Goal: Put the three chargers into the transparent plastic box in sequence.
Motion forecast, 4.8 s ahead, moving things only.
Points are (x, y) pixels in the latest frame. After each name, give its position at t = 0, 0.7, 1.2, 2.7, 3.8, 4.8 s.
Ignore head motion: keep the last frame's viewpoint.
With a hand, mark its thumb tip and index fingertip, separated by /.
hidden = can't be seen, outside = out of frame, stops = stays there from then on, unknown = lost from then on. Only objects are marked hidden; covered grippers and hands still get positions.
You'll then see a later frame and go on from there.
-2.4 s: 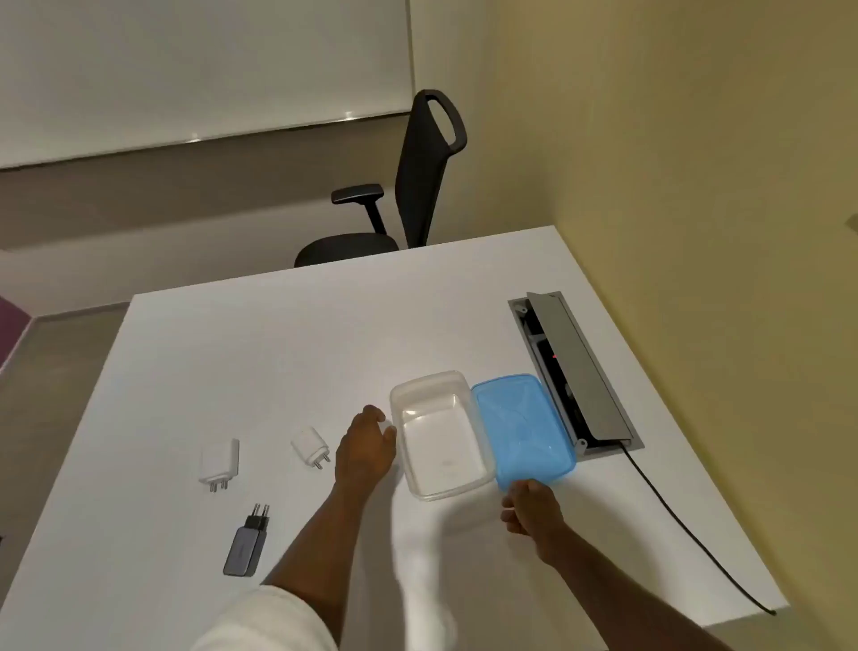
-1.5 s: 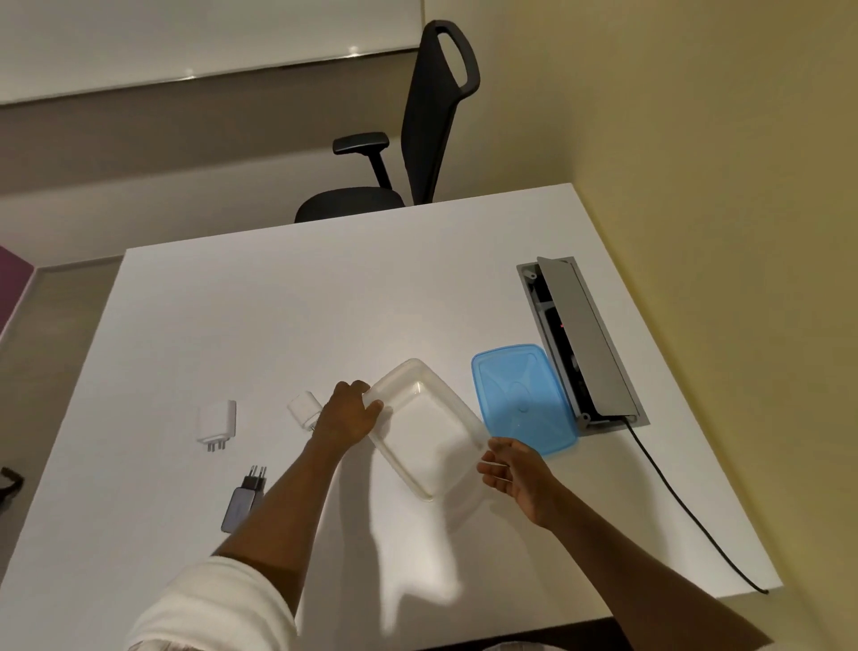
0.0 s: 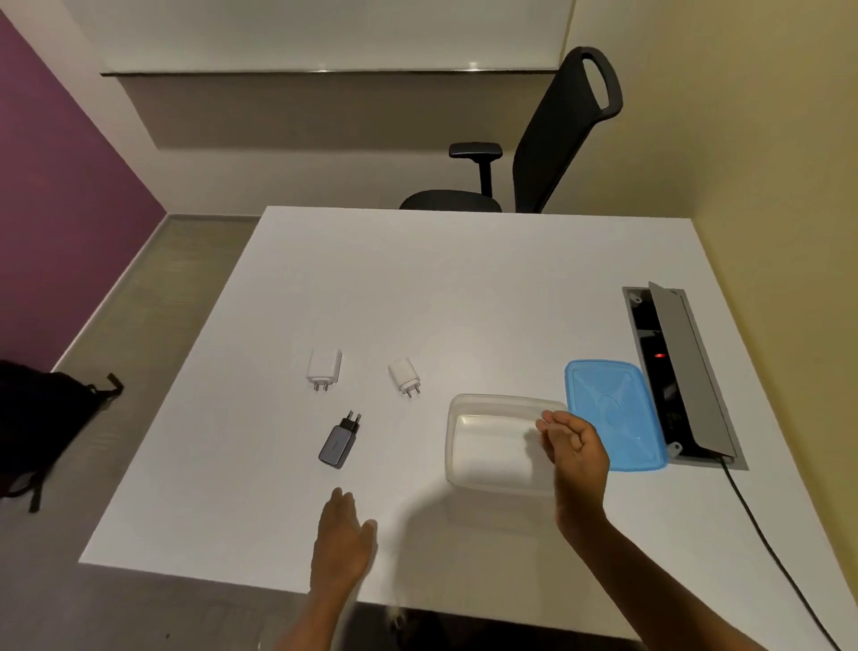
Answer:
dark grey charger: (339, 443) (339, 443) (361, 435) (469, 445) (460, 446) (460, 446)
small white charger: (404, 376) (404, 376) (404, 376) (404, 376) (399, 374) (431, 406)
left hand: (368, 526)/(354, 513) (330, 495)/(303, 470) stops
right hand: (548, 428)/(549, 417) (335, 457)/(341, 428) (365, 457)/(355, 450) (481, 456)/(471, 427) (417, 382)/(393, 385) (410, 416)/(431, 400)

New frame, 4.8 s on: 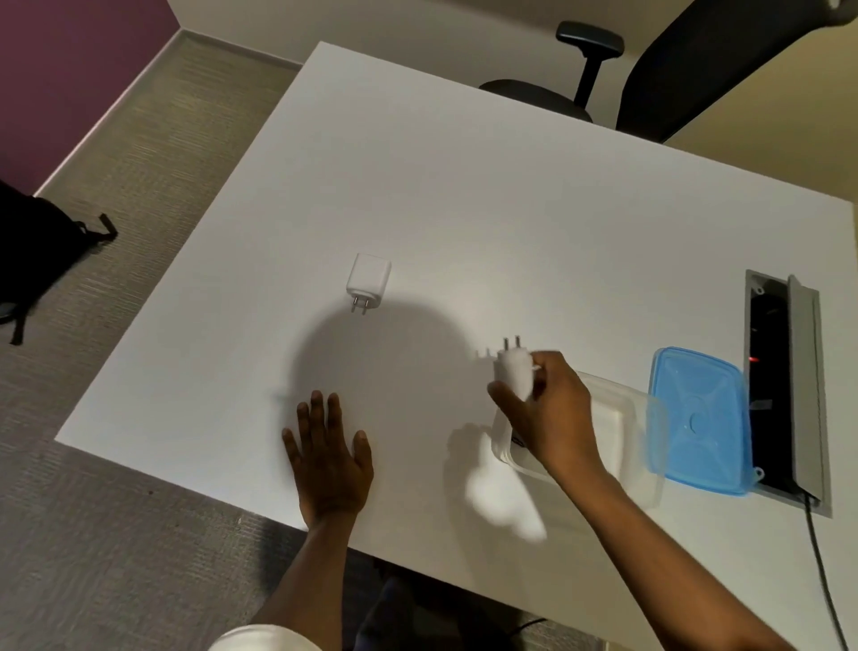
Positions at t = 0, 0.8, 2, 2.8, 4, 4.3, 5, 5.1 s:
small white charger: (513, 372) (561, 420) hidden hidden (553, 421) stops
large white charger: (369, 279) (369, 279) (369, 279) (373, 294) (400, 390) (456, 428) (620, 454) (620, 453)
left hand: (356, 436)/(328, 400) (355, 433)/(327, 398) (355, 430)/(327, 397) (357, 431)/(327, 398) (356, 433)/(327, 398) (375, 436)/(352, 403) (560, 454)/(575, 406) (551, 466)/(557, 386)
right hand: (494, 383)/(522, 369) (549, 423)/(577, 420) (420, 314)/(394, 302) (399, 304)/(384, 278) (382, 418)/(405, 364) (445, 461)/(469, 399) (594, 476)/(632, 427) (594, 475)/(633, 428)

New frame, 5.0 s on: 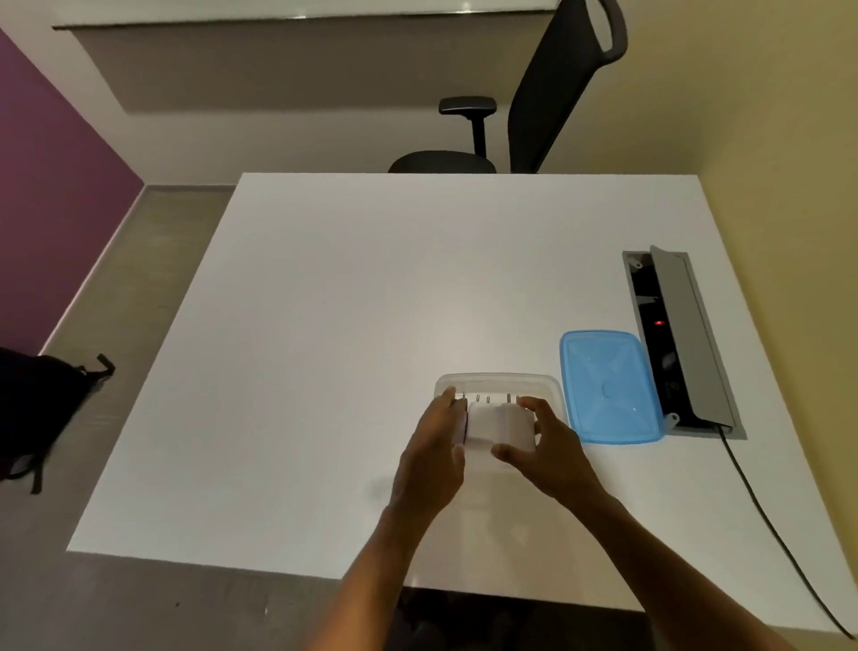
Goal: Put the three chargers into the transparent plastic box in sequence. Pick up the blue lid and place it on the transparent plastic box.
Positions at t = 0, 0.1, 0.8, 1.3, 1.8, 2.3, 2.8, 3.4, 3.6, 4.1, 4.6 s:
blue plastic lid: (610, 387) (610, 387) (610, 387) (610, 387) (610, 387) (610, 387) (605, 382) (608, 375) (624, 349) (640, 332) (565, 341)
left hand: (463, 439)/(464, 397) (462, 452)/(449, 386) (453, 468)/(446, 382) (452, 466)/(446, 382) (469, 443)/(455, 373) (564, 381)/(564, 367) (637, 373)/(594, 363) (630, 363)/(585, 354) (638, 339)/(592, 327) (580, 317)/(563, 305) (494, 306)/(505, 322)
right hand: (489, 448)/(517, 402) (494, 448)/(523, 403) (492, 442)/(519, 404) (495, 436)/(518, 399) (518, 422)/(532, 394) (639, 402)/(641, 394) (633, 410)/(647, 384) (634, 400)/(653, 376) (648, 371)/(677, 344) (700, 333)/(700, 322) (619, 370)/(619, 357)

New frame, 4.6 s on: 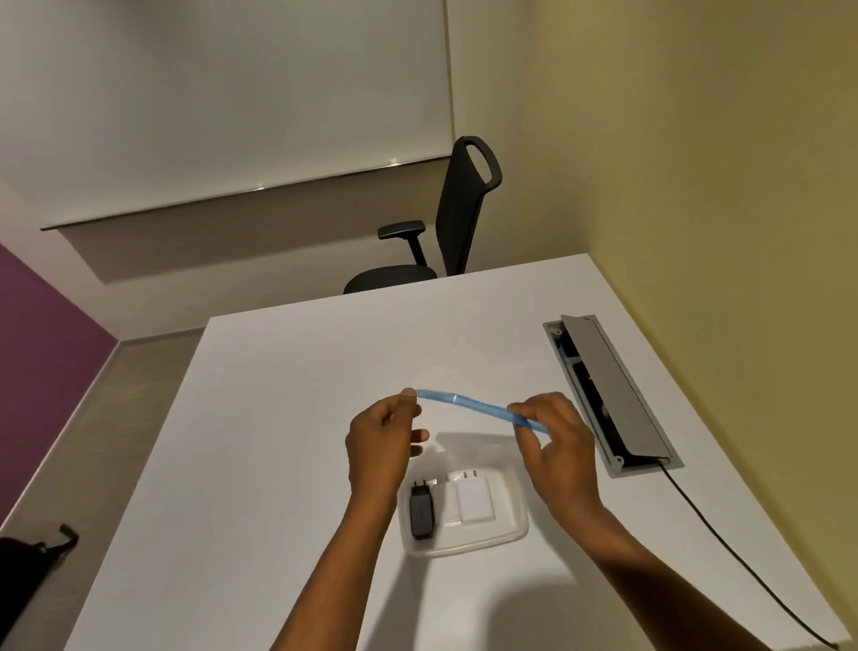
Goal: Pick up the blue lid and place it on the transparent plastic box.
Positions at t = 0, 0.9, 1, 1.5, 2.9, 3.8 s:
blue plastic lid: (479, 408) (455, 469) (456, 478) (460, 491) stops
left hand: (406, 391)/(419, 402) (392, 491)/(395, 479) (397, 501)/(402, 488) (414, 521)/(407, 495) (410, 510)/(406, 496) (403, 463)/(404, 464)
right hand: (519, 423)/(514, 412) (515, 476)/(522, 453) (516, 484)/(522, 460) (519, 507)/(519, 481) (515, 497)/(521, 479) (496, 442)/(497, 442)

